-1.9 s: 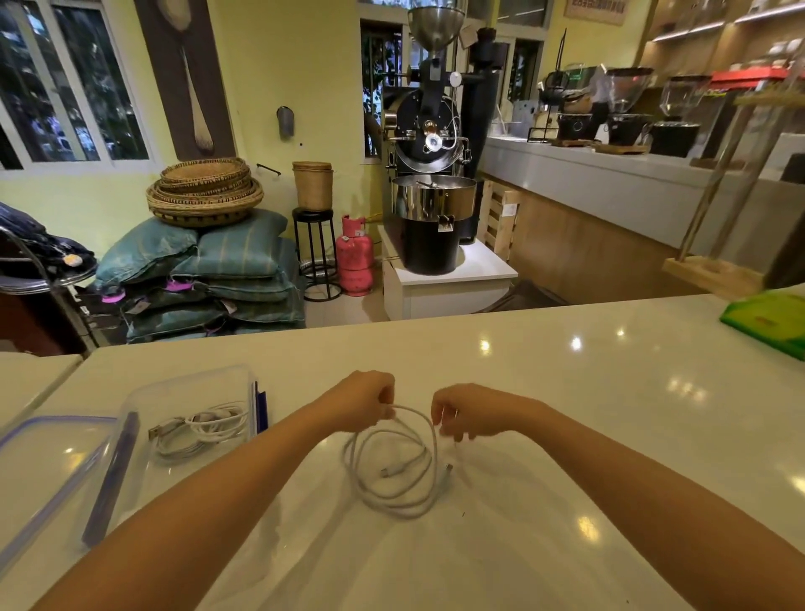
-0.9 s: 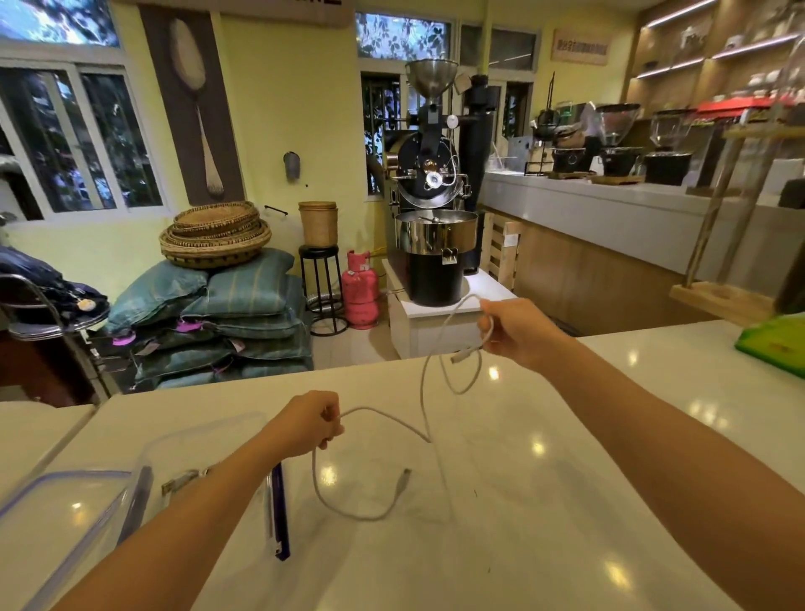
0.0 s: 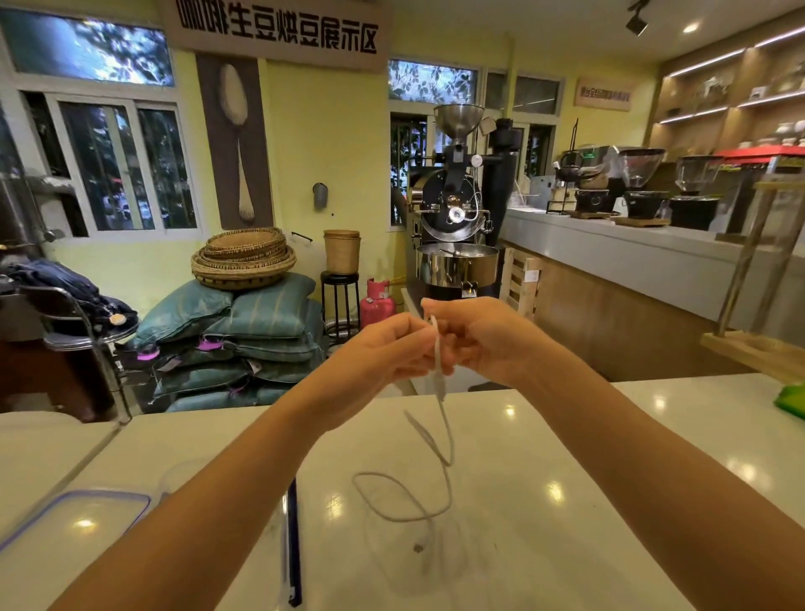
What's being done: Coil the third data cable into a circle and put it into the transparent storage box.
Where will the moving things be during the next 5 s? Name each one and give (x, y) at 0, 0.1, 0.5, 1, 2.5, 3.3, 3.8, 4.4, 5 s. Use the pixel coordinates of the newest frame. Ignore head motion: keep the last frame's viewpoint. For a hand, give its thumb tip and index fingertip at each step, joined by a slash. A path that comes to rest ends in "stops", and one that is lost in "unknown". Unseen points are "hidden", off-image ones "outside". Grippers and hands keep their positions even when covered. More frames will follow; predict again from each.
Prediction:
light gray data cable: (440, 447) (435, 448) (449, 454) (435, 453) (457, 393) (434, 400) (432, 406) (401, 387) (476, 331)
left hand: (446, 338)/(452, 348) (449, 341)/(455, 354) (441, 315)/(458, 321) (412, 331)/(410, 344) (429, 321)/(436, 351) (459, 301)/(468, 332) (449, 318)/(445, 341) (431, 340)/(425, 360) (475, 373)/(468, 399)
right hand: (420, 303)/(431, 323) (410, 307)/(424, 328) (406, 334)/(392, 331) (403, 449)/(395, 442) (491, 429)/(492, 420) (421, 381)/(412, 390) (430, 409)/(411, 392) (442, 339)/(453, 357) (475, 251)/(464, 256)

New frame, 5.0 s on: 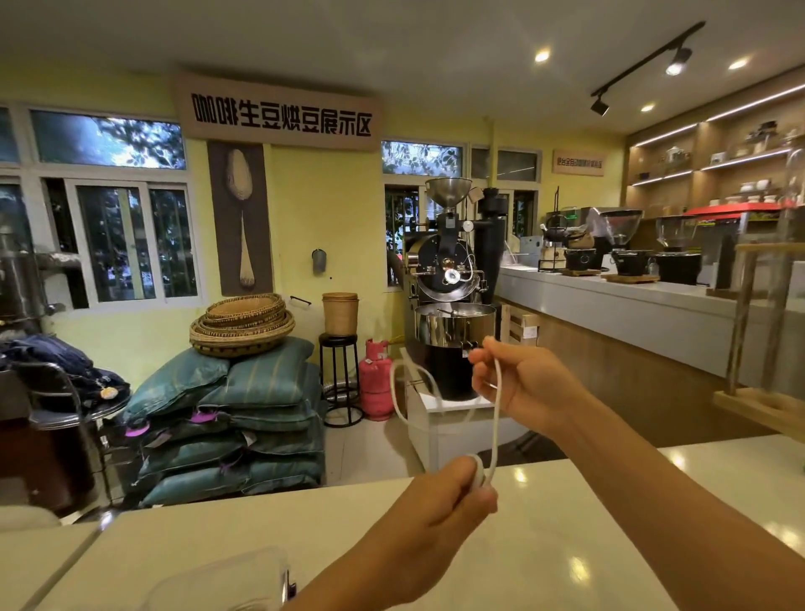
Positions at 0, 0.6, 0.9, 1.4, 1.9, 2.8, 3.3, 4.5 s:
light gray data cable: (491, 422) (461, 495) (419, 461) (390, 438) (408, 426) (388, 445) (326, 465) (397, 435)
left hand: (495, 475)/(490, 504) (477, 385)/(482, 431) (427, 359)/(440, 387) (402, 398)/(400, 422) (440, 433)/(451, 474) (394, 348)/(407, 376) (346, 385)/(349, 406) (413, 394)/(426, 419)
right hand: (481, 334)/(471, 341) (434, 406)/(425, 440) (405, 475)/(391, 484) (448, 412)/(430, 426) (438, 367)/(426, 371) (372, 457)/(362, 443) (385, 470)/(365, 462) (361, 481)/(352, 482)

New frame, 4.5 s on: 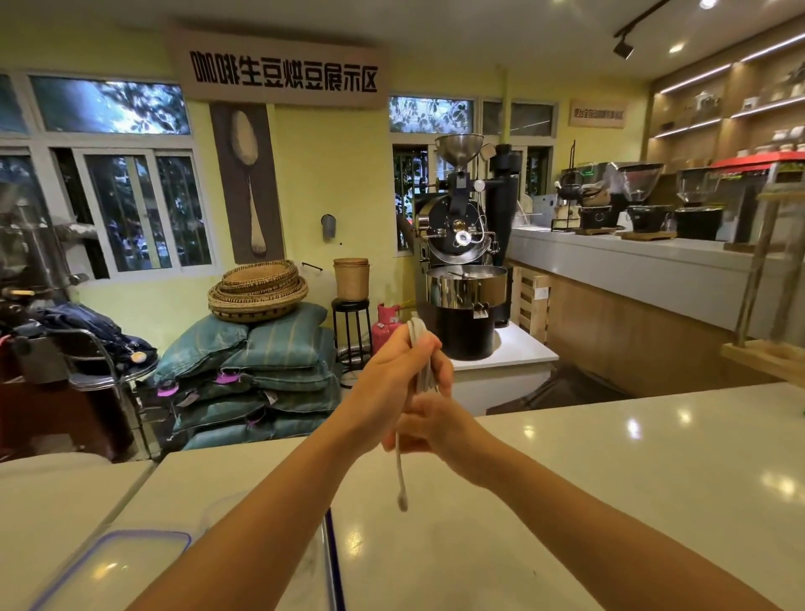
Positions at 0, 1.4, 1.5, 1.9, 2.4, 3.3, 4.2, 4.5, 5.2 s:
light gray data cable: (419, 372) (423, 389) (416, 393) (396, 385) (397, 389) (395, 411) (363, 429) (322, 442) (288, 599)
left hand: (433, 333)/(446, 354) (425, 365)/(441, 390) (419, 358)/(432, 384) (380, 343)/(392, 365) (385, 346)/(400, 368) (392, 374)/(411, 394) (364, 388)/(374, 407) (326, 398)/(334, 421) (283, 578)/(280, 577)
right hand: (387, 413)/(379, 415) (443, 340)/(438, 353) (436, 347)/(444, 361) (416, 377)/(402, 370) (402, 379)/(408, 366) (389, 391)/(385, 388) (364, 396)/(366, 403) (327, 404)/(328, 410) (282, 565)/(296, 542)

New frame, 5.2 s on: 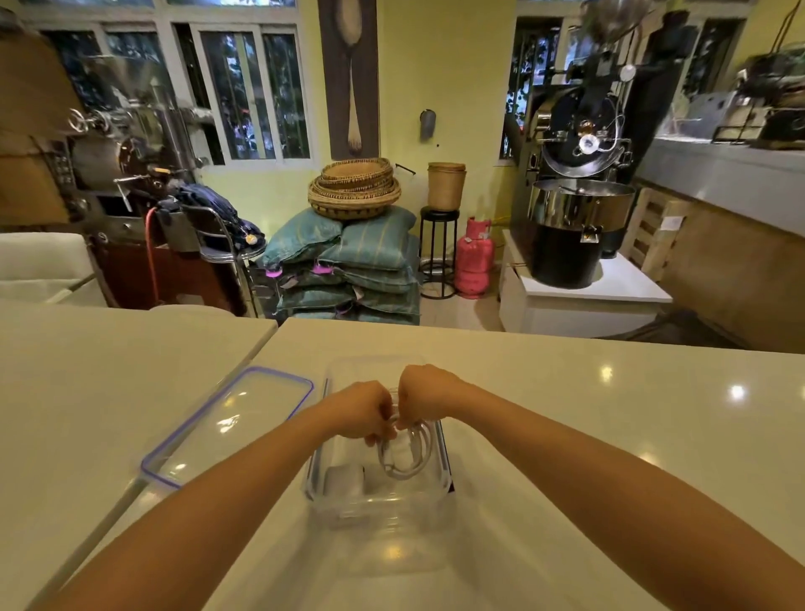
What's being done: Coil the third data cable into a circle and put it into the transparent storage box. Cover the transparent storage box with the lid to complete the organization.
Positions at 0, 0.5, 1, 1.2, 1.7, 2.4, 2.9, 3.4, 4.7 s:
light gray data cable: (406, 447) (406, 468) (406, 469) (405, 469) (400, 465) stops
clear lid with blue rim: (230, 426) (230, 426) (230, 426) (230, 426) (230, 426) (218, 435) (208, 397) (278, 400) (376, 426)
left hand: (395, 431)/(391, 430) (391, 452)/(382, 459) (388, 453)/(382, 454) (389, 447)/(383, 445) (259, 361)/(263, 361) (170, 431)/(169, 433) (197, 369)/(186, 376) (292, 350)/(285, 342) (320, 396)/(313, 403)
right hand: (395, 421)/(405, 406) (396, 431)/(397, 418) (394, 426)/(396, 414) (394, 429)/(395, 413) (302, 375)/(305, 363) (267, 432)/(269, 441) (262, 377)/(270, 384) (276, 345)/(281, 344) (436, 406)/(439, 423)

